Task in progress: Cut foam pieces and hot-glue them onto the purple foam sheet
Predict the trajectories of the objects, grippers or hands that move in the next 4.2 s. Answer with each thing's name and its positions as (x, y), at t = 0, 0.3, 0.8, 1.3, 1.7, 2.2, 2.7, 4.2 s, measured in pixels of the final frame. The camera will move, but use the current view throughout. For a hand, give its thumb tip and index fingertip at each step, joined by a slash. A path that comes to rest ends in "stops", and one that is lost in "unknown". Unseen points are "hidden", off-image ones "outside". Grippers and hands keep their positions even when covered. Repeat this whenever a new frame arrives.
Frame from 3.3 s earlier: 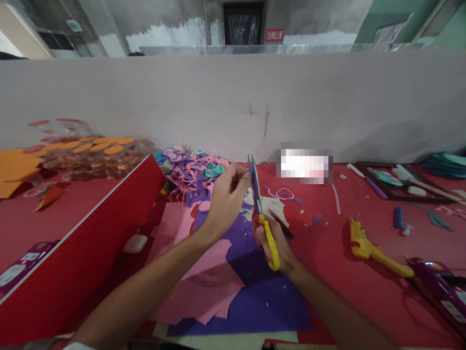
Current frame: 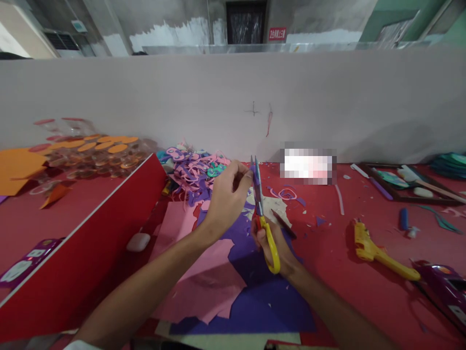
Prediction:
scissors with yellow and red handles: (262, 218) (263, 217) (262, 217) (261, 218) (262, 217) (262, 217) (265, 212) (298, 212)
left hand: (249, 174)/(248, 183) (250, 175)/(248, 183) (248, 174)/(247, 183) (246, 174)/(245, 182) (248, 175)/(247, 184) (249, 175)/(247, 185) (247, 175)/(245, 186) (246, 215)/(246, 211)
right hand: (258, 230)/(254, 234) (252, 226)/(256, 233) (251, 227)/(257, 233) (251, 229)/(254, 232) (251, 228)/(254, 232) (250, 226)/(256, 233) (259, 222)/(252, 225) (297, 209)/(296, 207)

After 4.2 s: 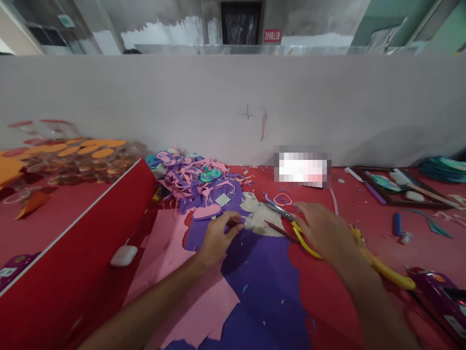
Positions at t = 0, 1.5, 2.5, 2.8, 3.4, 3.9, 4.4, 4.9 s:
left hand: (240, 223)/(240, 219) (243, 229)/(245, 232) (244, 229)/(246, 232) (244, 228)/(245, 232) (242, 226)/(245, 230) (241, 226)/(244, 230) (215, 207)/(214, 204) (204, 215)/(199, 208)
right hand: (292, 216)/(291, 214) (250, 230)/(249, 233) (253, 228)/(252, 232) (254, 228)/(253, 232) (255, 226)/(254, 231) (253, 227)/(251, 230) (256, 223)/(254, 228) (255, 224)/(254, 229)

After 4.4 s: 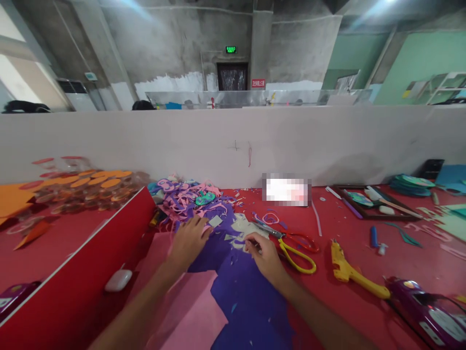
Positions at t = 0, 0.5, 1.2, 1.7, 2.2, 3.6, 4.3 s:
pink foam cutout with purple edge: (207, 230) (202, 231) (248, 259) (236, 247) (238, 243) (236, 243) (257, 222)
left hand: (210, 229)/(208, 226) (200, 238)/(195, 232) (242, 257)/(244, 254) (234, 250)/(237, 242) (232, 241)/(232, 241) (227, 235)/(231, 233) (237, 258)/(235, 257)
right hand: (246, 242)/(244, 247) (245, 242)/(244, 248) (257, 232)/(258, 235) (245, 246)/(246, 250) (251, 238)/(252, 243) (248, 242)/(246, 247) (267, 222)/(268, 231)

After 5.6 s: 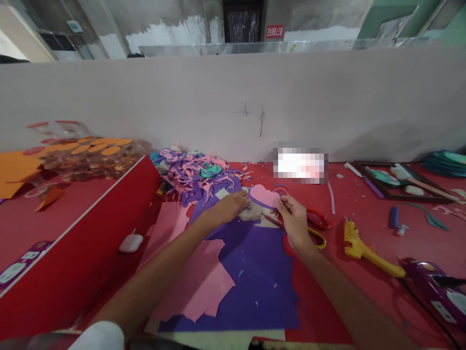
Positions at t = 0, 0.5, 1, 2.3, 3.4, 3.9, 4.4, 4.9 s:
pink foam cutout with purple edge: (265, 196) (265, 196) (261, 200) (249, 236) stops
yellow hot glue gun: (360, 249) (360, 249) (360, 249) hidden (336, 252) (332, 251) stops
long translucent glue stick: (332, 198) (332, 198) (332, 198) (332, 198) (332, 198) (332, 198) (334, 183) (396, 190)
left hand: (246, 205)/(246, 210) (232, 187)/(235, 184) (225, 185)/(236, 178) (245, 229)/(245, 231) (260, 212)/(256, 218) (257, 209)/(256, 216) (256, 207)/(254, 214) (276, 219)/(279, 223)

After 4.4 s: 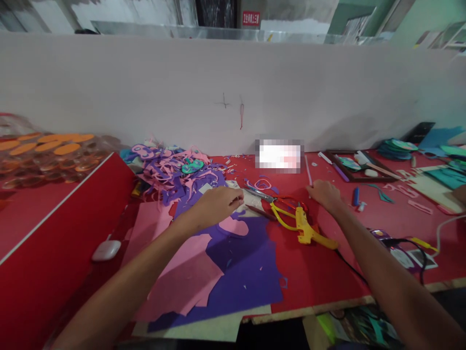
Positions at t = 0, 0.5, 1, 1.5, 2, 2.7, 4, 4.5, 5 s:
yellow hot glue gun: (308, 231) (308, 231) (308, 231) (307, 232) (274, 203) (258, 194) (254, 206) stops
long translucent glue stick: (308, 171) (352, 172) (258, 240) (217, 214) (197, 221) (200, 225) stops
left hand: (240, 200)/(239, 207) (258, 209)/(261, 212) (280, 246)/(292, 238) (244, 215)/(252, 218) (227, 218)/(228, 214) (226, 228)/(229, 225) (227, 225)/(231, 221) stops
right hand: (309, 186)/(311, 190) (343, 212)/(347, 230) (294, 253)/(294, 266) (317, 240)/(318, 238) (278, 217)/(282, 211) (267, 195)/(266, 221) (254, 216)/(253, 206) (255, 218)/(254, 210) (254, 219)/(252, 212)

